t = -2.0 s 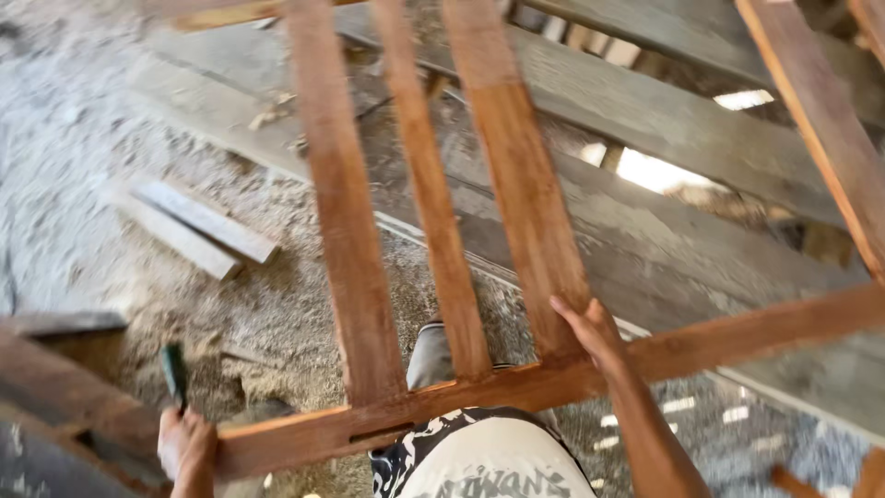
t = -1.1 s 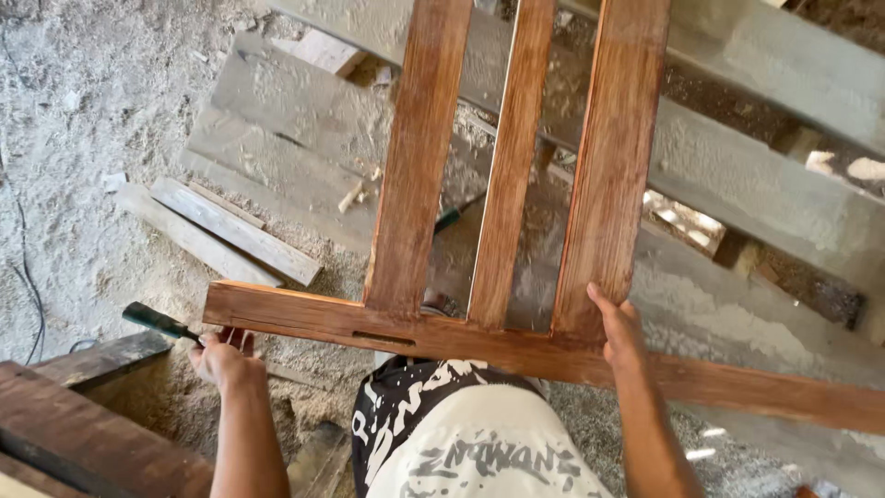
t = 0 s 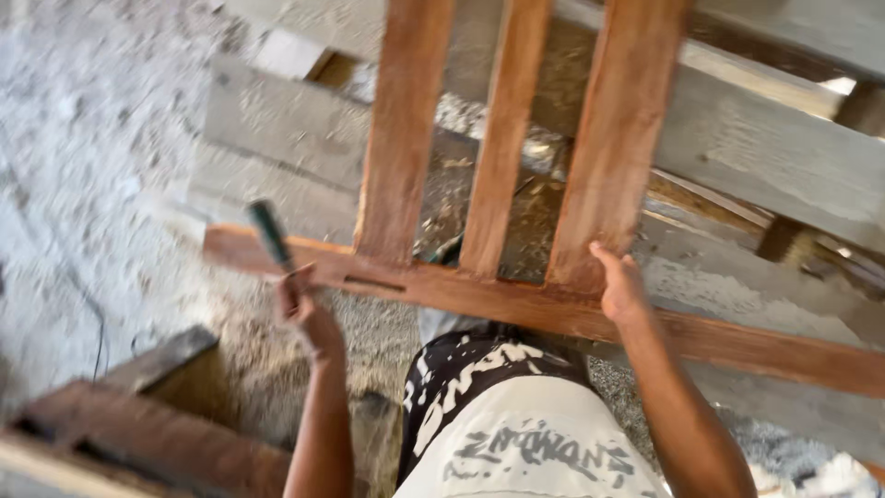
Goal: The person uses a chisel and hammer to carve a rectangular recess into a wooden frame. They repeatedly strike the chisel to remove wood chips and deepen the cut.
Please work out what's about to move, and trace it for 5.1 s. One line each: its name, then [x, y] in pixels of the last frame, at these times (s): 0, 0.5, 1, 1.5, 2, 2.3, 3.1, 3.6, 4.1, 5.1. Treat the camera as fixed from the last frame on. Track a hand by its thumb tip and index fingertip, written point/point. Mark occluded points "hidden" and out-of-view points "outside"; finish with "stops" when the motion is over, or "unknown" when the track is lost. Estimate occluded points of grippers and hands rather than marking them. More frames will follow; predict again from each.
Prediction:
slatted wooden frame: [615, 138] [611, 112] [636, 113] [653, 121] [693, 152] [699, 154] [674, 114] [824, 111] outside outside
green-handled chisel: [281, 255] [333, 274] [346, 266] [348, 263] [369, 256] [363, 249] [423, 242] [459, 239] [646, 96] [646, 58]
thin green-handled chisel: [451, 249] [451, 249] [451, 249] [451, 249] [451, 249] [451, 249] [784, 476] outside outside outside
left hand: [298, 279]/[304, 277] [355, 293]/[362, 291] [359, 285]/[368, 283] [363, 284]/[371, 284] [376, 285]/[391, 281] [413, 263]/[427, 259] [446, 269]/[450, 261] [486, 260]/[488, 249] [675, 79]/[676, 79] [644, 77]/[643, 69]
right hand: [594, 244]/[595, 238] [623, 249]/[621, 243] [524, 193]/[529, 200] [526, 202]/[534, 195] [544, 339]/[537, 317] [518, 311]/[515, 289] [761, 442]/[777, 440] outside outside outside

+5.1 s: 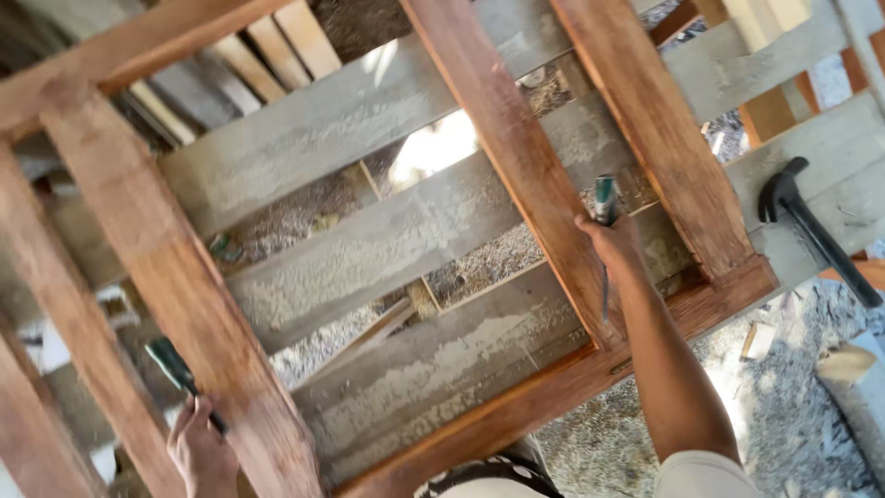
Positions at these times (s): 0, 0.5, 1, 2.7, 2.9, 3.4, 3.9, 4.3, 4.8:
slatted wooden frame: [318, 270] [238, 329] [124, 397] outside stops
green-handled chisel: [188, 385] [263, 443] [316, 422] outside outside outside outside outside outside
thin green-handled chisel: [606, 235] [457, 243] [485, 233] [430, 222] [430, 222] [430, 222] hidden hidden hidden
black-handled claw hammer: [817, 232] hidden hidden [606, 297] [495, 402] outside outside outside outside
left hand: [200, 393]/[200, 385] [285, 452]/[288, 449] [338, 444]/[345, 443] outside outside outside outside outside outside
right hand: [577, 215]/[588, 217] [433, 236]/[455, 221] [505, 226]/[524, 220] [590, 211]/[590, 226] [462, 356]/[474, 367] outside outside outside outside

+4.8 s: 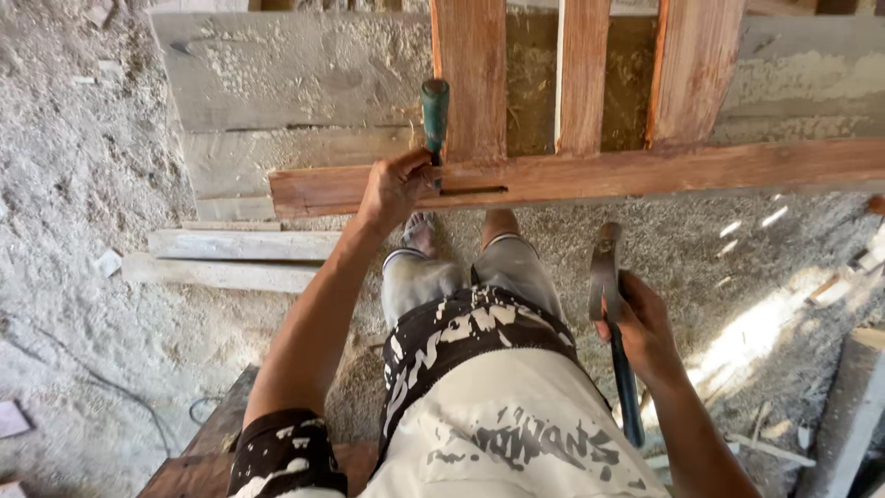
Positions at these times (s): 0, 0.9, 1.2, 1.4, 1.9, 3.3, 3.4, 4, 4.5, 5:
green-handled chisel: [434, 138] [444, 147] [445, 149] [448, 155] [448, 155] [436, 160] [435, 160] [438, 164] [446, 160] [442, 157]
black-handled claw hammer: [615, 329] [618, 240] [687, 127] [600, 107] [527, 93] [608, 243] [606, 243] [599, 238] [632, 175] [524, 119]
right hand: [609, 299]/[604, 309] [605, 215]/[589, 196] [694, 109]/[661, 92] [613, 46]/[597, 56] [525, 87]/[498, 96] [617, 196]/[600, 209] [614, 197]/[597, 209] [600, 198]/[586, 175] [641, 155]/[615, 103] [520, 111]/[502, 73]

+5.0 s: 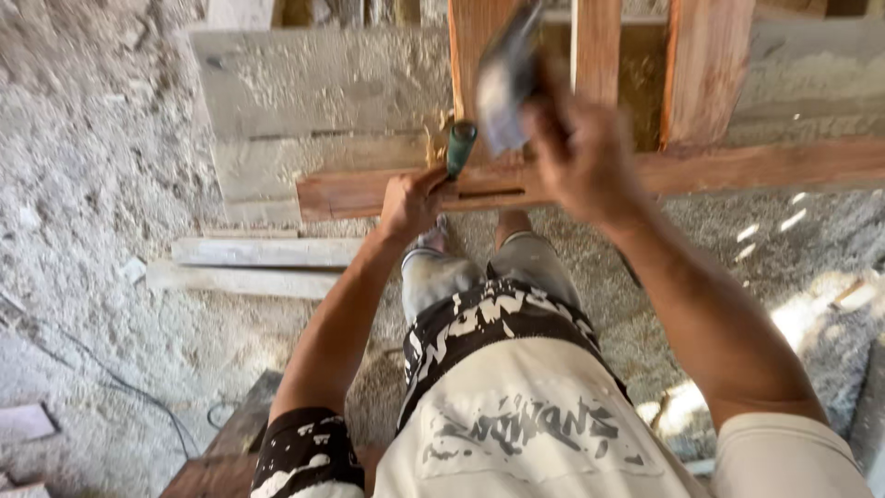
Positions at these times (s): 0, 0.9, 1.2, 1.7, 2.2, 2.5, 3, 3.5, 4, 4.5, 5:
green-handled chisel: [455, 162] [380, 187] [421, 155] [458, 165] [462, 172] [463, 173] [464, 178] [464, 181] [440, 169] [451, 172] [456, 176]
black-handled claw hammer: [539, 125] [622, 209] [623, 248] [612, 251] [601, 244] [597, 227] [505, 154] [511, 151] [626, 246] [613, 246] [626, 182]
left hand: [449, 186]/[454, 175] [415, 207]/[421, 205] [430, 189]/[436, 183] [455, 193]/[462, 181] [457, 193]/[462, 186] [458, 192]/[463, 187] [461, 195]/[471, 181] [457, 191]/[462, 180] [445, 191]/[446, 185] [454, 196]/[454, 185] [453, 195]/[457, 189]
right hand: [536, 116]/[519, 81] [608, 167]/[589, 145] [632, 215]/[618, 222] [622, 219]/[601, 232] [603, 209]/[591, 183] [596, 198]/[592, 155] [505, 173]/[510, 127] [509, 160]/[505, 124] [633, 198]/[624, 173] [614, 209]/[615, 171] [633, 161]/[617, 113]

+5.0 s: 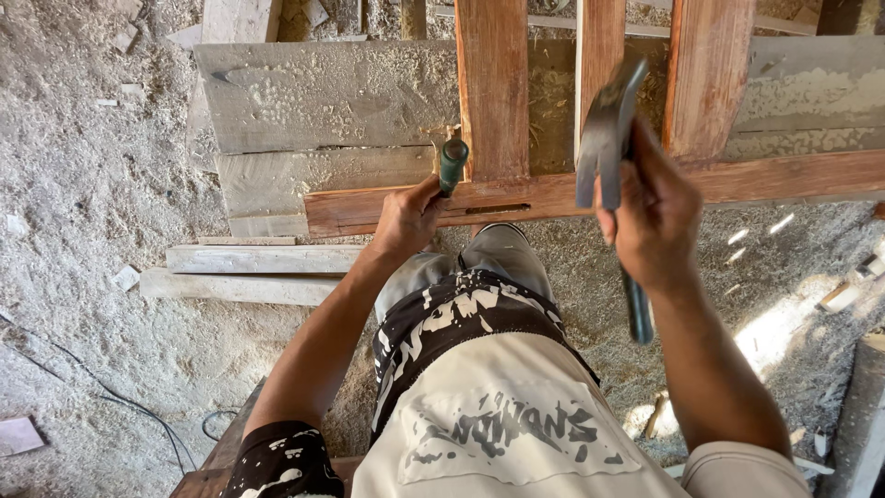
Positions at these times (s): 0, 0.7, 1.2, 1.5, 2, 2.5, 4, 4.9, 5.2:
green-handled chisel: [448, 177] [456, 180] [426, 180] [454, 171] [430, 164] [438, 167] [442, 196] [419, 168] [433, 169]
black-handled claw hammer: [618, 187] [544, 115] [593, 200] [607, 226] [586, 231] [585, 228] [476, 154] [597, 249] [589, 246]
left hand: [446, 196]/[449, 190] [449, 201]/[456, 185] [446, 201]/[447, 194] [452, 195]/[458, 190] [436, 192]/[438, 179] [441, 194]/[441, 180] [437, 198]/[444, 177] [424, 192]/[426, 191] [437, 196]/[439, 184]
right hand: [624, 167]/[607, 116] [510, 142]/[506, 75] [584, 172]/[590, 121] [603, 190]/[609, 144] [583, 198]/[583, 156] [581, 196]/[582, 154] [476, 166]/[471, 114] [598, 207]/[600, 168] [587, 208]/[589, 167]

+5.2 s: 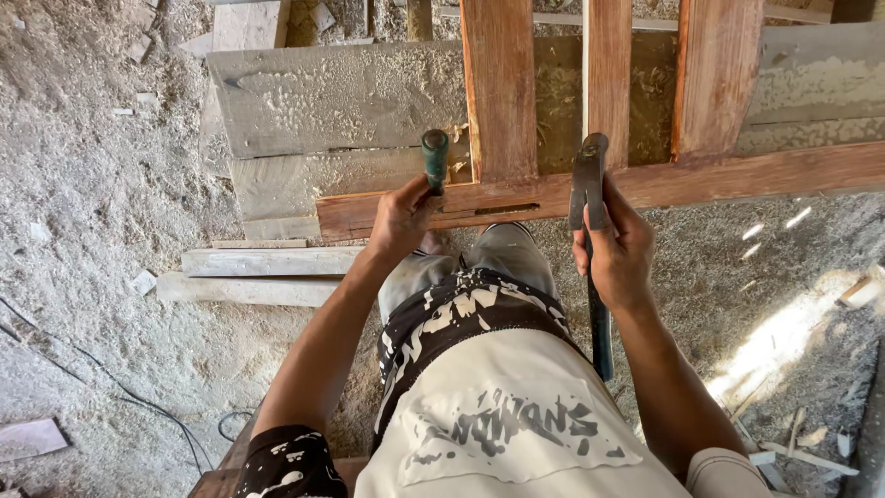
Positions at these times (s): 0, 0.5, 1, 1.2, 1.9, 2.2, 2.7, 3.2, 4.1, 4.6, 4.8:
green-handled chisel: [436, 172] [436, 173] [442, 174] [443, 175] [448, 179] [443, 184] [487, 187] [426, 167] [433, 171] [435, 177] [428, 199]
black-handled claw hammer: [593, 245] [593, 244] [582, 236] [583, 218] [532, 118] [481, 145] [612, 231] [591, 235] [580, 233] [592, 124] [452, 167]
left hand: [440, 198]/[442, 186] [437, 200]/[440, 184] [441, 198]/[445, 192] [442, 198]/[446, 189] [442, 201]/[447, 193] [438, 199]/[447, 186] [454, 208]/[462, 197] [433, 196]/[435, 182] [436, 198]/[434, 188] stops
right hand: [590, 207]/[592, 166] [589, 205]/[591, 167] [583, 206]/[583, 165] [585, 187]/[583, 144] [499, 144]/[494, 90] [484, 155]/[477, 126] [611, 186]/[603, 153] [593, 193]/[586, 161] [575, 194]/[574, 154] [576, 121]/[566, 59] [447, 167]/[443, 109]

